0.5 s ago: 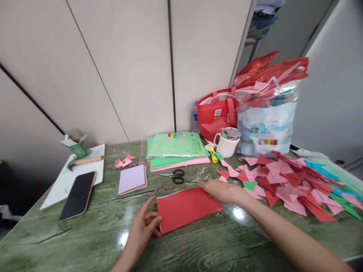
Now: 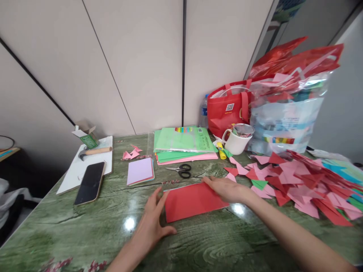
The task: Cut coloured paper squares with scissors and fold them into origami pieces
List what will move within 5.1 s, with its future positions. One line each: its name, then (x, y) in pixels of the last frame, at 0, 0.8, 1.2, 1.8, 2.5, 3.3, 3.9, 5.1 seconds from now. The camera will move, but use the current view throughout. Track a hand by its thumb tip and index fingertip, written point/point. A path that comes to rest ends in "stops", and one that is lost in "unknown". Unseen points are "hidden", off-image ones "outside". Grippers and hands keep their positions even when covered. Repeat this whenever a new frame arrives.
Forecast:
stack of red paper rectangles: (195, 201) (193, 200) (193, 200) (191, 205) (185, 206) (194, 203) stops
left hand: (173, 229)/(170, 192) (165, 207)/(175, 194) (163, 208)/(174, 195) (163, 214)/(167, 201) (167, 218)/(168, 226) (163, 223)/(171, 215) (164, 217)/(175, 208) (162, 220)/(176, 207)
right hand: (222, 192)/(206, 186) (235, 199)/(216, 196) (234, 195)/(218, 195) (215, 192)/(203, 190) (204, 193)/(196, 189) (175, 207)/(177, 207) (179, 203)/(177, 205) (186, 199)/(180, 199)

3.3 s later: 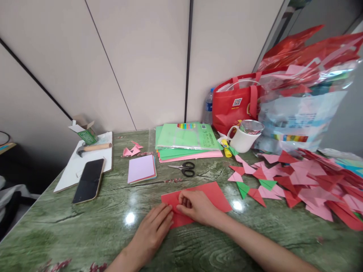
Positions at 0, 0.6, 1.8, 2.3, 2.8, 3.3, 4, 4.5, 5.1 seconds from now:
left hand: (166, 225)/(175, 216) (167, 218)/(179, 208) (165, 220)/(179, 207) (164, 222)/(180, 207) (170, 222)/(181, 210) (170, 226)/(181, 210) (168, 226)/(182, 208) (165, 227)/(182, 208) (173, 228)/(182, 219)
right hand: (179, 207)/(181, 207) (182, 203)/(181, 205) (190, 199)/(183, 199) (191, 201)/(183, 200) (192, 204)/(183, 202) (194, 204)/(184, 202) (195, 203)/(185, 201) (195, 202)/(185, 200) (189, 223)/(183, 206)

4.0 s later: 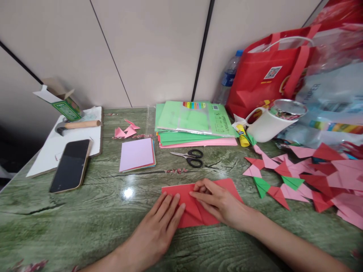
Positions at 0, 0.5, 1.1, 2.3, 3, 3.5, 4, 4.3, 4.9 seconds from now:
red paper sheet: (202, 203) (202, 203) (206, 204) (222, 209) (219, 227) stops
left hand: (166, 226)/(185, 207) (163, 227)/(185, 206) (174, 233)/(185, 220) (176, 220)/(187, 211) (171, 246)/(196, 232) (165, 249)/(194, 231) (168, 250)/(196, 230) (170, 252)/(196, 230) (169, 253)/(196, 229)
right hand: (201, 201)/(189, 198) (202, 200)/(189, 197) (193, 225)/(187, 203) (210, 234)/(195, 216) (210, 240)/(195, 224) (212, 231)/(199, 225) stops

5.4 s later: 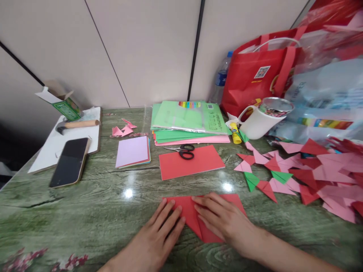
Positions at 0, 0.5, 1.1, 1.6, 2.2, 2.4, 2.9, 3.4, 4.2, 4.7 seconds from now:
left hand: (159, 242)/(187, 221) (157, 245)/(187, 220) (157, 243)/(186, 221) (158, 242)/(186, 220) (164, 242)/(187, 221) (165, 242)/(189, 222) (171, 238)/(191, 223) (176, 241)/(191, 222) stops

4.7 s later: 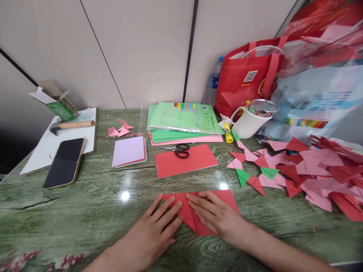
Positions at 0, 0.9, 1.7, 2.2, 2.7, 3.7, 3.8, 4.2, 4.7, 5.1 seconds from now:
red paper sheet: (201, 212) (204, 214) (206, 223) (202, 216) (203, 217) (203, 218) (201, 211) (210, 235) (193, 221) (189, 202)
left hand: (171, 239)/(186, 220) (178, 265)/(185, 210) outside/(199, 237) outside/(199, 236) outside/(201, 237) outside/(201, 240) unknown
right hand: (199, 215)/(186, 206) (194, 212)/(194, 214) (186, 199)/(183, 202) (165, 205)/(168, 210) (162, 203)/(161, 207) (156, 205)/(157, 199) (154, 203)/(159, 197) (177, 189)/(178, 190) (212, 219)/(216, 217) (196, 187)/(196, 180)

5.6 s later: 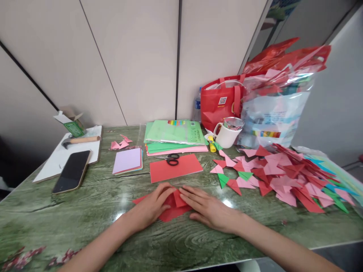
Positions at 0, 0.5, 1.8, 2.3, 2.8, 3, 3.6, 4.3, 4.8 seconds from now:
left hand: (167, 204)/(177, 191) (167, 211)/(182, 207) (169, 213)/(177, 212) (169, 215)/(180, 216) (170, 215)/(181, 216) (170, 214)/(181, 215) (170, 215)/(180, 215) (170, 216)/(179, 216) (172, 217)/(178, 218)
right hand: (189, 218)/(178, 196) (193, 206)/(183, 204) (191, 211)/(179, 208) (191, 212)/(179, 207) (194, 213)/(181, 205) (198, 218)/(182, 205) (198, 215)/(183, 205) stops

